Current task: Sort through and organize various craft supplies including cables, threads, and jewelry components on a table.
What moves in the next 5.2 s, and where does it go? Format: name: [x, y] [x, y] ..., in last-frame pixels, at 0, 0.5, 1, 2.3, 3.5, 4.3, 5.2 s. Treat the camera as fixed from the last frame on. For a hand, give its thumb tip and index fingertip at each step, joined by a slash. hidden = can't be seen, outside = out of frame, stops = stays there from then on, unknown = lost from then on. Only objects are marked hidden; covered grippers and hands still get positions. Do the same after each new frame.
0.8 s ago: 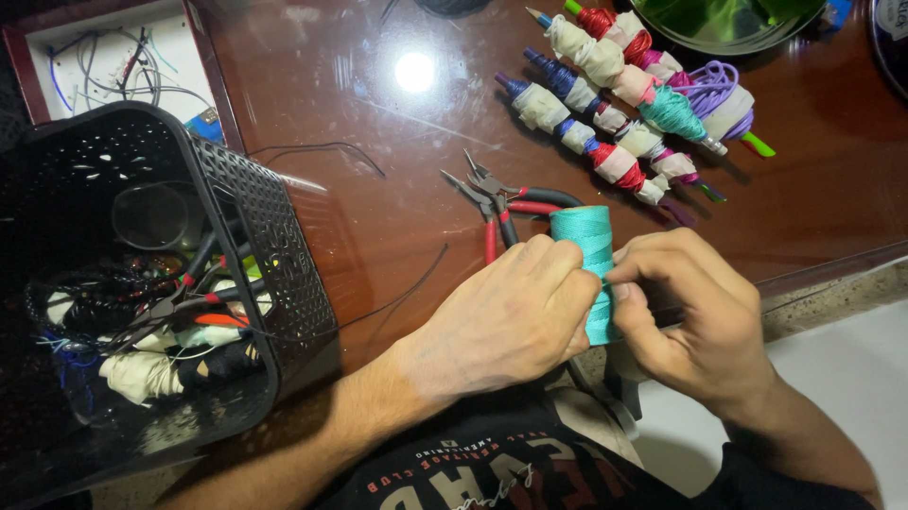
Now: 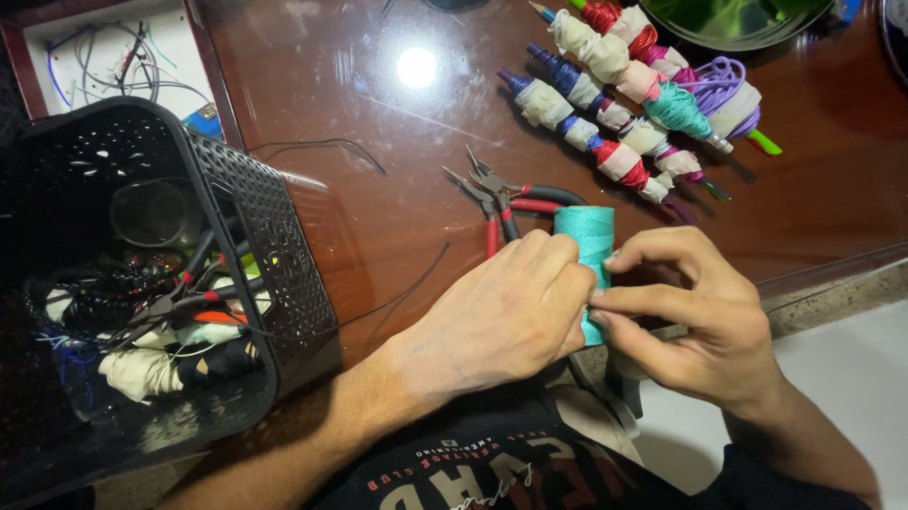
turquoise thread spool: [586, 275] [577, 279] [577, 277] [576, 280] [570, 284] [565, 285] [579, 280]
left hand: [580, 331]/[576, 291] [575, 308]/[577, 270] [568, 336]/[568, 309] [572, 328]/[563, 295] [560, 308]/[564, 278] [541, 358]/[546, 327] [574, 355]/[565, 319]
right hand: [603, 318]/[601, 293] [594, 309]/[591, 292] [600, 305]/[594, 291] [599, 303]/[593, 286] [588, 310]/[584, 297] [590, 318]/[615, 288] [578, 344]/[616, 301]

